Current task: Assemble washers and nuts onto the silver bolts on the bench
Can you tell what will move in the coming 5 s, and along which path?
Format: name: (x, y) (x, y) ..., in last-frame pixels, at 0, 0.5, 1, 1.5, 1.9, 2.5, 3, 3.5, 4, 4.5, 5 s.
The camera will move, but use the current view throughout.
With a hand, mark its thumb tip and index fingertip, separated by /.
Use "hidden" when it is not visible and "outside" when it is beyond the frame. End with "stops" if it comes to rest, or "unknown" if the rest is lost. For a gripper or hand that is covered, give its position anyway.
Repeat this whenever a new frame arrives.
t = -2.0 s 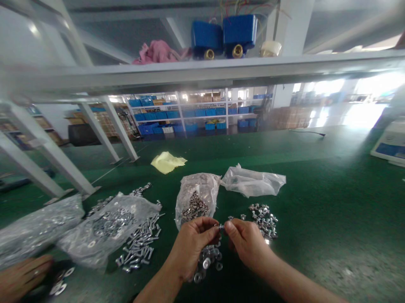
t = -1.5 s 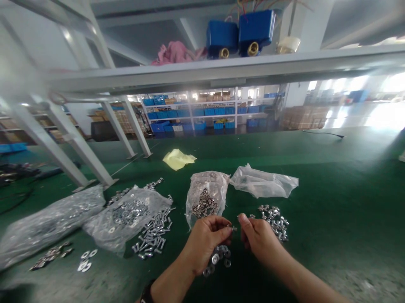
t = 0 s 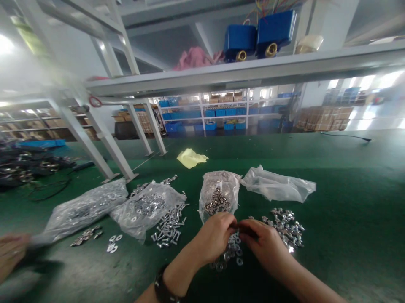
silver bolt: (237, 226) (244, 226) (243, 227) (242, 229) (242, 230) (242, 227) (243, 224) (245, 221) (248, 219) (245, 218) (243, 223)
flat washer: hidden hidden hidden hidden (231, 227) (238, 225) (238, 221) (247, 222) (249, 219) (247, 219) hidden
small metal nut: hidden hidden hidden hidden hidden hidden hidden hidden hidden (227, 207) (239, 221)
left hand: (234, 229)/(236, 229) (222, 228)/(232, 229) (230, 231)/(229, 236) (231, 231)/(232, 233) (229, 229)/(231, 231) (239, 224)/(238, 226) (237, 224)/(237, 224) (234, 217)/(234, 211) (218, 213)/(222, 212) (228, 214)/(228, 203) (240, 225)/(240, 220)
right hand: (246, 235)/(239, 228) (251, 227)/(248, 227) (250, 228)/(247, 227) (250, 232)/(246, 231) (250, 233)/(247, 233) (248, 232)/(247, 232) (248, 229)/(246, 229) (251, 223)/(248, 226) (254, 220)/(250, 223) (252, 220)/(249, 222) (251, 228)/(247, 227)

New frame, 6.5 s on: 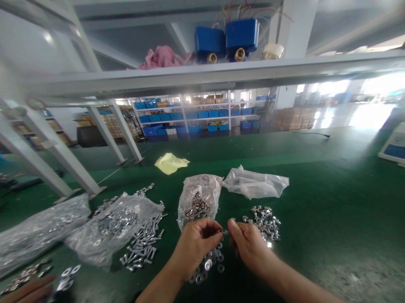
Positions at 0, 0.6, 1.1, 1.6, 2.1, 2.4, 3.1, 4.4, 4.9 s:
silver bolt: hidden hidden hidden hidden hidden (220, 236) (223, 233) (221, 233) (227, 223)
flat washer: hidden hidden hidden hidden hidden hidden hidden (220, 235) (228, 224)
left hand: (223, 234)/(223, 232) (223, 237)/(222, 233) (221, 239)/(222, 233) (187, 212)/(188, 209) (166, 229)/(164, 231) (221, 234)/(220, 240) (204, 242)/(212, 241) (219, 230)/(219, 233) (191, 210)/(194, 206)
right hand: (232, 223)/(233, 245) (229, 229)/(233, 247) (227, 231)/(231, 247) (241, 216)/(247, 234) (237, 221)/(244, 239) (223, 245)/(223, 246) (230, 233)/(228, 235) (226, 235)/(224, 234) (230, 227)/(225, 224)

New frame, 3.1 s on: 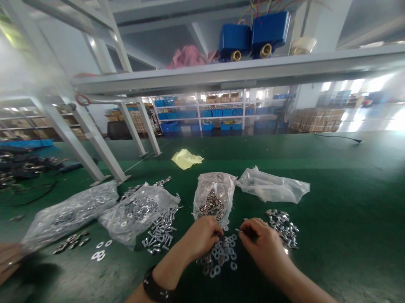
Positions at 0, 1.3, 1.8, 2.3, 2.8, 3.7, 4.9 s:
silver bolt: (238, 231) (236, 231) (243, 222) (241, 224) (236, 227) (237, 227) (241, 226)
flat washer: hidden (236, 232) (244, 223) (242, 225) (238, 227) (239, 228) hidden
left hand: (219, 237)/(226, 237) (235, 227)/(235, 231) (207, 204)/(209, 201) (210, 219)/(213, 220) (236, 229)/(236, 219) (236, 230)/(235, 223) (238, 228)/(239, 224)
right hand: (245, 232)/(243, 233) (241, 233)/(239, 232) (247, 226)/(241, 222) (246, 227)/(240, 226) (239, 233)/(238, 228) (243, 232)/(241, 229) (247, 226)/(248, 237)

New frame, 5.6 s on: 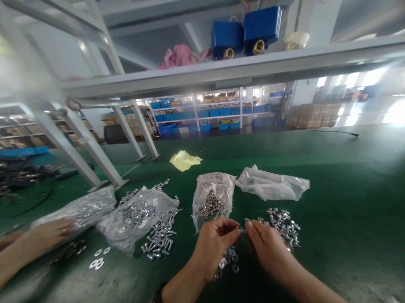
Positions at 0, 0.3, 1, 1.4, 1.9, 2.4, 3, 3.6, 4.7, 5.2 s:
silver bolt: hidden hidden hidden hidden (228, 231) (238, 233) stops
flat washer: hidden hidden hidden hidden hidden hidden hidden hidden (226, 228) (233, 233)
left hand: (240, 231)/(239, 228) (240, 234)/(239, 230) (243, 242)/(243, 226) (172, 236)/(173, 232) (228, 231)/(229, 225) (220, 228)/(221, 229) (225, 243)/(225, 240) (227, 242)/(231, 243) (233, 235)/(226, 227) (233, 234)/(230, 230)
right hand: (248, 225)/(250, 240) (248, 226)/(249, 241) (245, 227)/(252, 249) (266, 215)/(271, 234) (240, 243)/(238, 237) (245, 236)/(245, 237) (244, 237)/(244, 237) (241, 242)/(242, 240) (243, 239)/(242, 238) (243, 238)/(242, 236)

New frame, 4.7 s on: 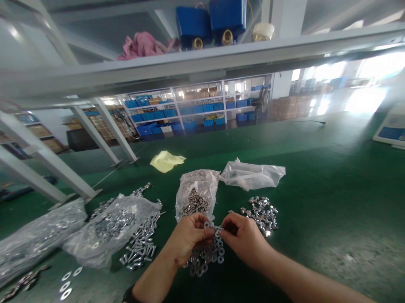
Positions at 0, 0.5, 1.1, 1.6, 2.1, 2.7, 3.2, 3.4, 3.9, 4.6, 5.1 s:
silver bolt: (218, 228) (217, 228) (221, 219) (220, 220) (220, 220) (218, 226) (219, 227) (218, 227) (223, 230) (221, 228) (219, 223)
flat washer: (208, 225) (215, 228) (222, 219) (222, 220) (222, 220) (220, 226) hidden hidden hidden hidden hidden
left hand: (215, 231)/(208, 224) (215, 229)/(212, 226) (210, 232)/(212, 227) (193, 208)/(195, 206) (195, 210)/(193, 209) (217, 232)/(222, 222) (218, 231)/(218, 227) (218, 232)/(218, 227) (224, 237)/(222, 233) (222, 232)/(222, 228) (219, 228)/(220, 224)
right hand: (224, 232)/(224, 232) (224, 232)/(224, 230) (226, 219)/(222, 228) (227, 219)/(222, 227) (225, 223)/(225, 228) (222, 230)/(222, 226) (226, 229)/(222, 227) (224, 227)/(225, 231) (225, 219)/(229, 240) (226, 219)/(228, 241) (226, 226)/(223, 226)

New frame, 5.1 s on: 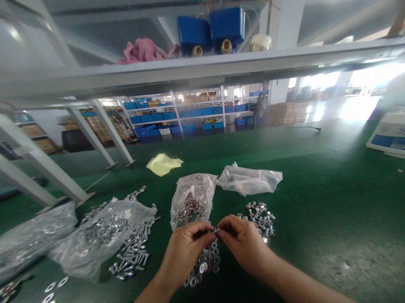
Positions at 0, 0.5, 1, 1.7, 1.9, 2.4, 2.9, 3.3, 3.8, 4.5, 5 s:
silver bolt: (216, 231) (215, 230) (216, 231) (216, 235) (216, 235) (214, 232) (215, 232) (218, 235) (217, 231) (215, 239) (217, 240)
small metal nut: (213, 231) (212, 230) (213, 231) (211, 231) (211, 231) (210, 232) (212, 232) hidden hidden (212, 239) (215, 240)
left hand: (215, 236)/(216, 231) (212, 234)/(215, 226) (213, 237)/(216, 228) (215, 239)/(219, 235) (214, 236)/(217, 236) (212, 235)/(214, 229) (215, 238)/(216, 232) (218, 238)/(220, 232) (216, 237)/(218, 233) (214, 245)/(217, 239) (214, 250)/(218, 240)
right hand: (222, 234)/(219, 233) (224, 232)/(221, 231) (224, 234)/(221, 233) (221, 235)/(228, 248) (220, 234)/(225, 245) (221, 237)/(219, 234) (222, 228)/(223, 239) (223, 226)/(227, 246) (223, 229)/(224, 238) (220, 229)/(226, 251) (222, 222)/(226, 244)

